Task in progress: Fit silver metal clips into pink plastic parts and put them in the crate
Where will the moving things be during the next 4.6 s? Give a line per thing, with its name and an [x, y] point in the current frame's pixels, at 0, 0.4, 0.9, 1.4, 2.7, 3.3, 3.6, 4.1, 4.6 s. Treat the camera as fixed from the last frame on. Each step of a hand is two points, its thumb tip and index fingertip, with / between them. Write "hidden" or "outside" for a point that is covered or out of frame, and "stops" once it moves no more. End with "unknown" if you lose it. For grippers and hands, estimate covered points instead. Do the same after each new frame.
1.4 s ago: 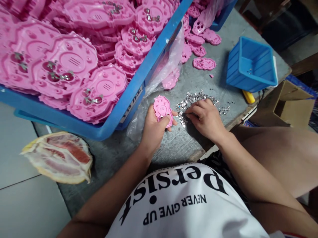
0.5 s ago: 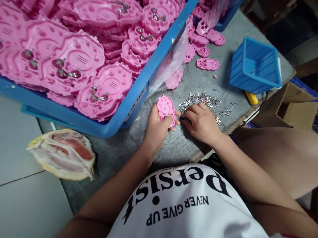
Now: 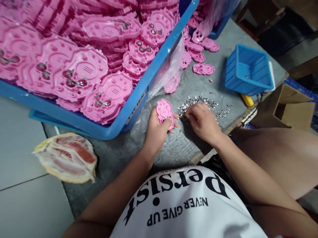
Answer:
pink plastic part: [165, 113] [166, 113] [167, 114] [174, 117] [170, 114] [173, 113] [174, 113] [174, 113] [172, 116]
left hand: [174, 118]/[168, 109] [175, 119]/[169, 109] [176, 119]/[171, 109] [182, 125]/[171, 108] [156, 105]/[179, 107] [158, 105]/[180, 95] [160, 106]/[182, 95] [157, 107]/[181, 96] [181, 121]/[176, 109]
right hand: [188, 114]/[184, 117] [190, 111]/[191, 114] [189, 115]/[189, 114] [181, 122]/[185, 117] [181, 119]/[187, 121] [180, 119]/[183, 123] [180, 117]/[184, 122] [181, 117]/[186, 123] [190, 112]/[191, 111]

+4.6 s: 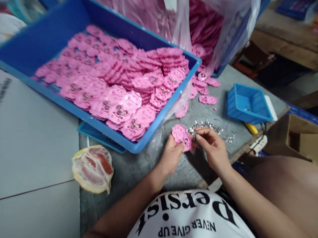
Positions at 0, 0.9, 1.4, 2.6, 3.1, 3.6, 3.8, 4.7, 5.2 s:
pink plastic part: [182, 137] [192, 134] [136, 23] hidden hidden hidden hidden hidden hidden
pink plastic part: [208, 100] [208, 100] [208, 100] [208, 100] [208, 100] [208, 100] [208, 100] [197, 105] [192, 140]
left hand: [189, 142]/[185, 131] [195, 157]/[186, 124] [191, 148]/[191, 132] [189, 143]/[191, 132] [189, 141]/[189, 132] [189, 140]/[187, 131] [190, 140]/[188, 131] [186, 133]/[188, 131] [195, 146]/[195, 140]
right hand: [197, 135]/[198, 134] [193, 142]/[195, 135] [141, 35]/[139, 24] [127, 45]/[120, 50] [281, 99]/[272, 100] unknown

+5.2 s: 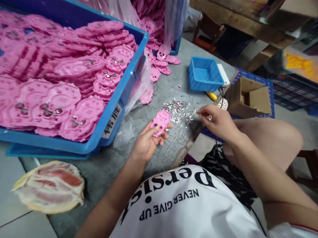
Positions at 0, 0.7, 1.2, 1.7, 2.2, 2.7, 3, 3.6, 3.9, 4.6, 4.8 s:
pink plastic part: [160, 123] [159, 123] [159, 129] [162, 127] [157, 128] [152, 126] [160, 128] [159, 125] [158, 125] [160, 131] [161, 131]
left hand: [162, 127]/[164, 122] [157, 125]/[162, 121] [165, 136]/[163, 124] [170, 135]/[165, 127] [165, 132]/[160, 127] [165, 129]/[159, 127] [152, 119]/[166, 124] [156, 120]/[166, 115] [162, 126]/[165, 114] [171, 136]/[163, 120] [172, 136]/[164, 120]
right hand: [198, 118]/[194, 118] [191, 121]/[190, 121] [187, 127]/[186, 128] [173, 130]/[175, 132] [166, 130]/[170, 132] [161, 132]/[167, 132] [169, 125]/[173, 128] [167, 131]/[170, 134] stops

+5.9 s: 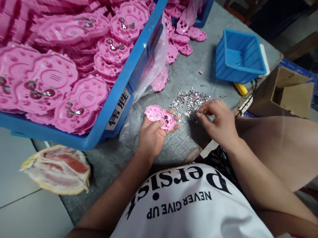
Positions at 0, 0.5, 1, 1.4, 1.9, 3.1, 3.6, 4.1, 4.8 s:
pink plastic part: [160, 118] [161, 118] [166, 119] [167, 119] [168, 121] [170, 124] [169, 122] [169, 122] [175, 132]
left hand: [167, 121]/[161, 105] [167, 121]/[162, 107] [179, 127]/[173, 119] [178, 127]/[171, 121] [176, 128]/[170, 122] [184, 132]/[178, 121] [179, 129]/[174, 120] [179, 129]/[174, 122] [175, 117]/[180, 126]
right hand: [198, 113]/[199, 115] [185, 120]/[185, 124] [182, 127]/[187, 130] [179, 125]/[182, 130] [177, 126]/[182, 131] [178, 129]/[186, 131] [176, 128]/[183, 129] [177, 126]/[181, 131] [181, 132]/[184, 136]

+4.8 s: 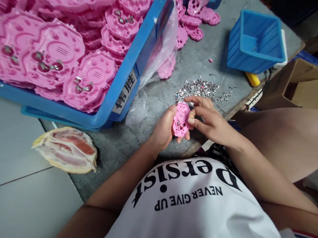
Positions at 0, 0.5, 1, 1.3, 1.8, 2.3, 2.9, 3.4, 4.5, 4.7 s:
pink plastic part: [181, 120] [182, 122] [183, 124] [183, 124] [183, 125] [184, 127] [184, 126] [182, 121] [181, 118] [180, 119]
left hand: [182, 104]/[186, 114] [180, 107]/[190, 119] [184, 107]/[192, 115] [185, 109]/[190, 120] [188, 109]/[192, 120] [188, 112]/[191, 123] [190, 116]/[195, 115] [192, 124]/[189, 115] [193, 118]/[185, 114] [193, 118]/[184, 114]
right hand: [187, 120]/[190, 124] [186, 121]/[190, 127] [186, 124]/[190, 130] [186, 125]/[192, 131] [186, 125]/[192, 132] [187, 126]/[193, 133] [187, 124]/[192, 131] [201, 107]/[203, 114] [236, 94]/[232, 92] [232, 92]/[229, 91]

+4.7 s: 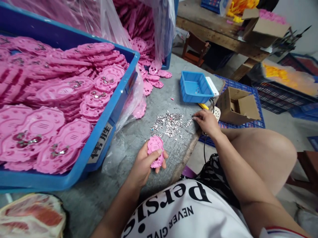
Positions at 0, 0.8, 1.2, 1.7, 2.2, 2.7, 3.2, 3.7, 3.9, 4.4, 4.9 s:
pink plastic part: [156, 152] [154, 146] [147, 143] [141, 143] [145, 141] [146, 144] [146, 143] [144, 142] [143, 142] [134, 141] [137, 142]
left hand: [165, 149]/[160, 146] [166, 148]/[157, 141] [160, 148]/[149, 139] [156, 144]/[145, 139] [135, 138]/[149, 131] [132, 137]/[148, 133] [133, 135]/[148, 134] [133, 136]/[147, 134] [131, 135]/[145, 133] [121, 137]/[136, 132] [125, 138]/[138, 132]
right hand: [195, 118]/[193, 117] [177, 128]/[180, 134] [156, 145]/[164, 150] [150, 148]/[160, 149] [154, 146]/[160, 147] [176, 120]/[177, 122] [178, 134]/[171, 130] [178, 135]/[174, 131] [174, 144]/[170, 143] [158, 164]/[150, 157] [167, 138]/[167, 123]

